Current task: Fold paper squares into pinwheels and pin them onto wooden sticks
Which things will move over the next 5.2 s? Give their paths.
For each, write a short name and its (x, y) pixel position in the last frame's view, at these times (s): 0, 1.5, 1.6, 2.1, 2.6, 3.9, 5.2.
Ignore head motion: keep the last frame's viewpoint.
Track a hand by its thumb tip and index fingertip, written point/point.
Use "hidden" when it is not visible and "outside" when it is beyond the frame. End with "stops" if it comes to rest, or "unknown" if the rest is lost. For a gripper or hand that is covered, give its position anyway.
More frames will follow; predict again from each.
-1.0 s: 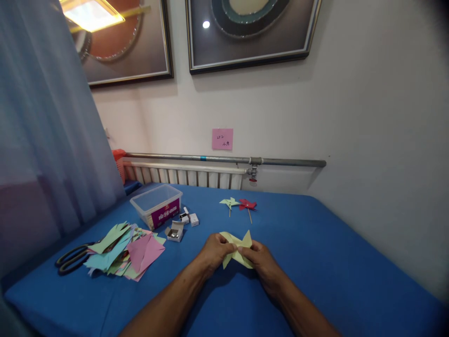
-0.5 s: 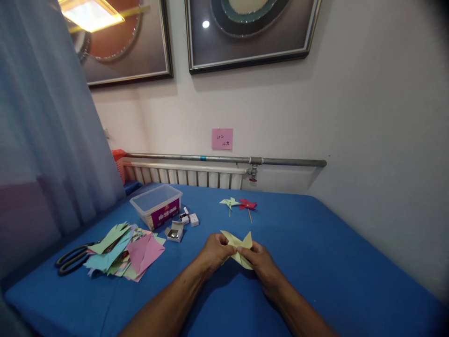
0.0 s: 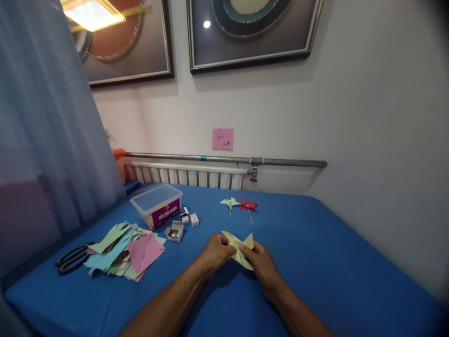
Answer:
small open box of thumbtacks: (175, 231) (181, 232) (182, 233) (182, 237) (183, 240) (179, 237) (179, 237)
metal thumbtack: hidden hidden hidden hidden hidden (210, 254) (239, 243)
left hand: (237, 250)/(234, 251) (174, 231)/(174, 232) (177, 233)/(179, 236) (177, 239)/(180, 242) (182, 230)/(184, 233) (203, 253)/(210, 255) (239, 243)/(239, 246)

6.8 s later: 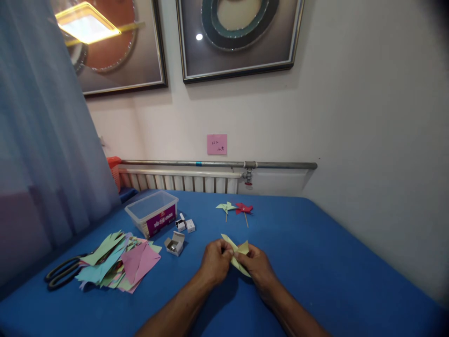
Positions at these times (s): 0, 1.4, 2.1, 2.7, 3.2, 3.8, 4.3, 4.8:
left hand: (229, 252)/(231, 254) (228, 252)/(231, 255) (229, 251)/(231, 253) (232, 246)/(227, 249) (235, 254)/(227, 254) (229, 250)/(227, 247) (227, 252)/(227, 245) (212, 254)/(215, 256)
right hand: (232, 251)/(234, 251) (231, 251)/(235, 254) (231, 250)/(232, 250) (232, 249)/(233, 247) (230, 252)/(233, 249) (228, 252)/(232, 246) (229, 252)/(232, 246) (238, 245)/(241, 243)

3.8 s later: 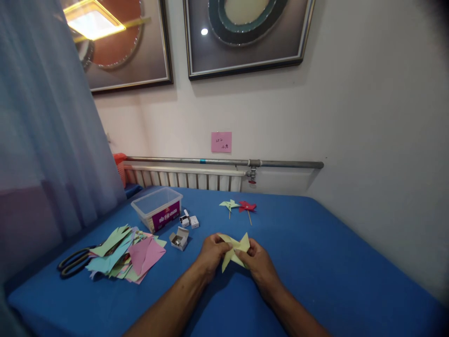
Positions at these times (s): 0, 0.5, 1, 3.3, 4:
yellow paper pinwheel: (234, 251) (236, 249) (244, 242) (238, 248) (244, 244)
left hand: (233, 246)/(232, 244) (232, 248)/(231, 241) (216, 250)/(219, 252) (163, 190)/(162, 196) (222, 238)/(224, 246)
right hand: (233, 248)/(236, 243) (234, 248)/(236, 243) (243, 242)/(245, 240) (238, 245)/(237, 244) (241, 241)/(243, 240)

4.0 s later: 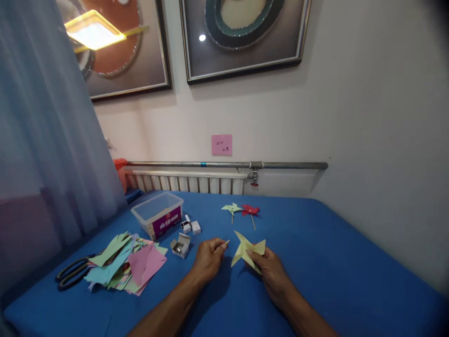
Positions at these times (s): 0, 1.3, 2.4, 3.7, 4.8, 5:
yellow paper pinwheel: (247, 251) (244, 254) (244, 256) (245, 255) (255, 247) (255, 247)
wooden stick: (225, 244) hidden hidden hidden (236, 260) (236, 261)
left hand: (224, 245)/(226, 254) (233, 260)/(234, 260) (232, 260)/(234, 263) (234, 261)/(235, 263) (227, 264)/(232, 267) (228, 266)/(232, 268)
right hand: (245, 248)/(246, 246) (242, 251)/(245, 250) (241, 252)/(245, 251) (242, 251)/(245, 249) (255, 244)/(256, 242) (255, 244)/(256, 242)

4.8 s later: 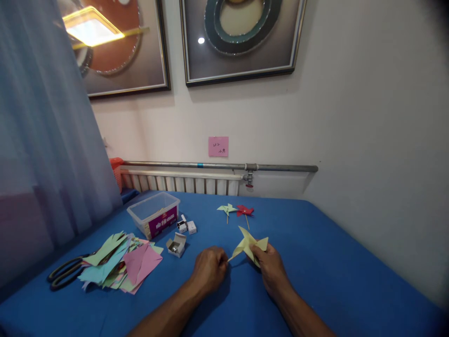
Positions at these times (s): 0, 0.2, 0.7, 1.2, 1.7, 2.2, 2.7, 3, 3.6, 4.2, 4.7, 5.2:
yellow paper pinwheel: (249, 245) (249, 245) (236, 228) (241, 225) (235, 222) (261, 207) (265, 212) (264, 213) (262, 212) stops
wooden stick: (231, 258) (230, 259) (227, 245) (236, 244) (233, 243) (264, 221) (269, 221) (269, 223) (265, 222) stops
left hand: (222, 262)/(226, 265) (223, 263)/(227, 265) (225, 254)/(223, 255) (235, 255)/(232, 258) (231, 258)/(232, 256) (237, 271)/(241, 265) (238, 275)/(241, 273) (238, 275)/(241, 273) (239, 276)/(241, 274) (239, 276)/(242, 275) (237, 273)/(241, 275) (196, 235)/(199, 237)
right hand: (249, 243)/(250, 240) (249, 243)/(250, 241) (243, 243)/(245, 247) (234, 250)/(236, 255) (232, 252)/(234, 259) (266, 230)/(266, 235) (272, 224)/(273, 228) (272, 227)/(273, 230) (267, 227)/(268, 230) (256, 229)/(254, 230) (250, 238)/(249, 241) (224, 279)/(217, 279)

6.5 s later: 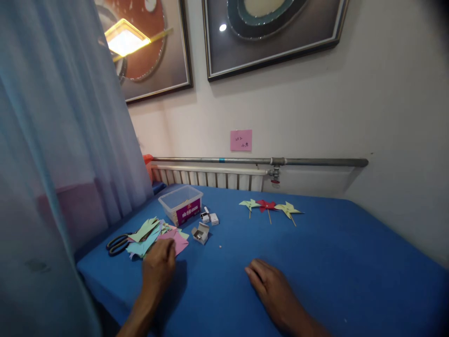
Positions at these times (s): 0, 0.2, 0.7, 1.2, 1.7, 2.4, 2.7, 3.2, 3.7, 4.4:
pink paper square: (175, 242) (175, 242) (174, 244) (236, 244) (256, 244) (255, 247) (257, 250) (257, 250) (257, 244) (252, 246)
left hand: (172, 241)/(175, 241) (144, 235)/(142, 231) (160, 241)/(158, 238) (221, 229)/(219, 214) (245, 235)/(239, 226) (241, 237)/(243, 240) (243, 240)/(249, 245) (246, 239)/(248, 246) (246, 236)/(247, 241) (251, 241)/(244, 246)
right hand: (246, 265)/(253, 283) (245, 266)/(252, 283) (248, 265)/(256, 281) (246, 244)/(244, 255) (264, 235)/(253, 234) (254, 238)/(249, 241) unknown

